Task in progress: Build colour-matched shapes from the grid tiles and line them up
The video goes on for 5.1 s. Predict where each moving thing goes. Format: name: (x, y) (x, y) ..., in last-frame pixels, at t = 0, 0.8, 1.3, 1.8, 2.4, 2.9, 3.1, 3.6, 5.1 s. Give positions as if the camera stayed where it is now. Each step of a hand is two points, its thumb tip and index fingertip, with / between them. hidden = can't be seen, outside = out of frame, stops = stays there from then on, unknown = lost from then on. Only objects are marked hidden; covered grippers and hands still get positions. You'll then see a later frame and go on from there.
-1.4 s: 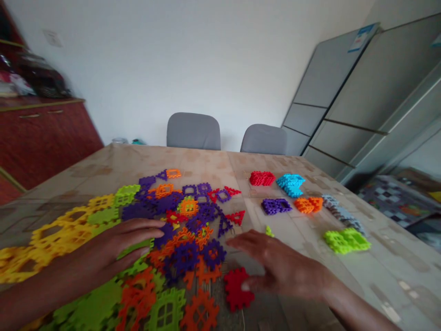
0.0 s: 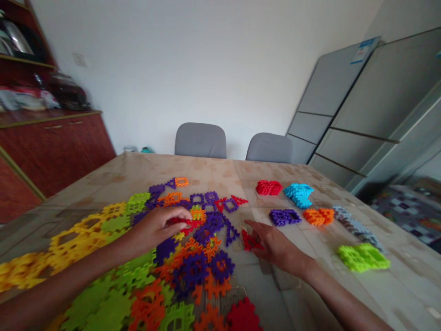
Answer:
red triangle tile: (249, 241) (249, 250) (249, 250) (249, 250) hidden hidden hidden hidden hidden
red triangle tile: (193, 224) (256, 247) stops
red triangle tile: (238, 200) (238, 200) (237, 200) (247, 198) (250, 243) (253, 254) (249, 246) (246, 243) (248, 248)
red triangle tile: (221, 204) (221, 204) (220, 203) (224, 203) (239, 219) (254, 246) (249, 243) (246, 241) (247, 246)
left hand: (187, 222)/(189, 225) (230, 226)/(241, 223) (224, 209)/(226, 202) (229, 204)/(229, 197) (241, 212)/(244, 205) (249, 236)/(259, 227) (213, 229)/(223, 223) (158, 227)/(168, 221) outside/(148, 295)
right hand: (255, 250)/(243, 223) (261, 250)/(253, 223) (244, 202)/(234, 196) (249, 205)/(245, 187) (253, 248)/(249, 224) (266, 234)/(260, 222) (255, 246)/(253, 230) (254, 252)/(246, 235) (255, 253)/(246, 242)

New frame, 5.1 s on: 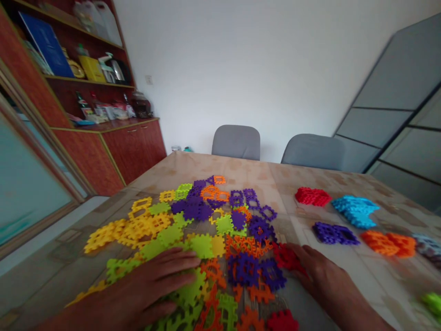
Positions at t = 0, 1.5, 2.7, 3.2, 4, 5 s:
red triangle tile: (287, 257) (286, 254) (297, 264) (294, 259) stops
red triangle tile: (287, 256) (285, 252) (343, 236) (295, 257) (292, 255) (292, 255)
left hand: (175, 297)/(198, 274) (264, 262)/(277, 257) (289, 268)/(314, 252) (255, 254)/(272, 239) (278, 258)/(289, 241) (274, 255)/(289, 243)
right hand: (295, 265)/(284, 250) (294, 269)/(287, 239) (339, 247)/(339, 213) (310, 287)/(289, 232) (298, 276)/(286, 232) (297, 275)/(289, 231)

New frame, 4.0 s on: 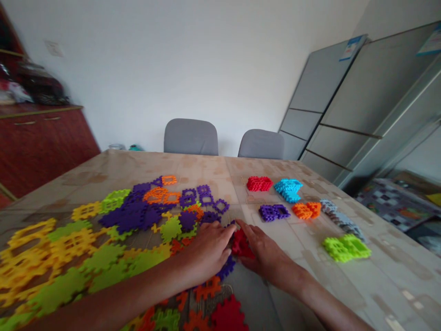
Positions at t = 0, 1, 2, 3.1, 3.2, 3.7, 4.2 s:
red triangle tile: (240, 246) (240, 246) (241, 243) (258, 188) (258, 187) (257, 189) (255, 195)
red triangle tile: (240, 244) (240, 244) (241, 241) (258, 186) (258, 186) (257, 187) (255, 193)
red triangle tile: (240, 242) (240, 242) (241, 239) (258, 185) stops
left hand: (226, 249)/(237, 230) (224, 247)/(238, 231) (212, 246)/(225, 229) (186, 254)/(201, 244) (187, 254)/(202, 244) (187, 257)/(202, 246) (184, 258)/(197, 247)
right hand: (245, 259)/(235, 221) (244, 258)/(238, 220) (244, 254)/(238, 221) (260, 196)/(263, 184) (259, 196)/(263, 184) (255, 197)/(264, 181) (259, 192)/(263, 184)

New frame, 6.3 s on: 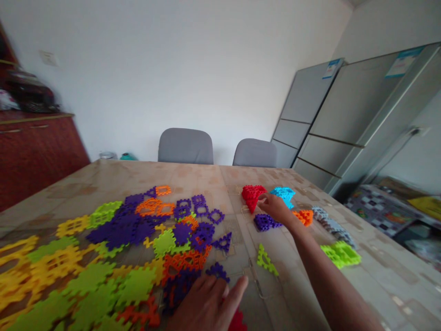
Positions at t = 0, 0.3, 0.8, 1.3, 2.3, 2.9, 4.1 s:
red square tile: (236, 322) (229, 251) (256, 207) (264, 203) (263, 203) (263, 203) hidden
left hand: (221, 318)/(244, 283) (223, 267)/(234, 219) (225, 255)/(241, 217) (191, 250)/(209, 226) (192, 260)/(209, 240) (193, 264)/(208, 242) (191, 270)/(207, 247)
right hand: (260, 203)/(257, 201) (241, 241)/(238, 239) (257, 206)/(258, 202) (263, 198)/(264, 196) (260, 201)/(263, 198) (262, 204)/(266, 200) (250, 208)/(250, 201)

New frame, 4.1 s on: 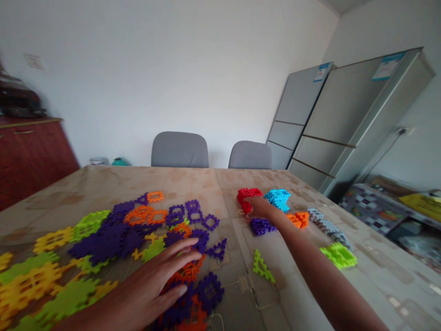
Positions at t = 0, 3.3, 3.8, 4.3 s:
red square tile: hidden (258, 205) (253, 213) (253, 213)
left hand: (182, 284)/(200, 256) (92, 274)/(109, 256) (53, 321)/(90, 281) unknown
right hand: (246, 212)/(245, 204) (257, 207)/(261, 203) (228, 250)/(220, 230) outside/(153, 323)

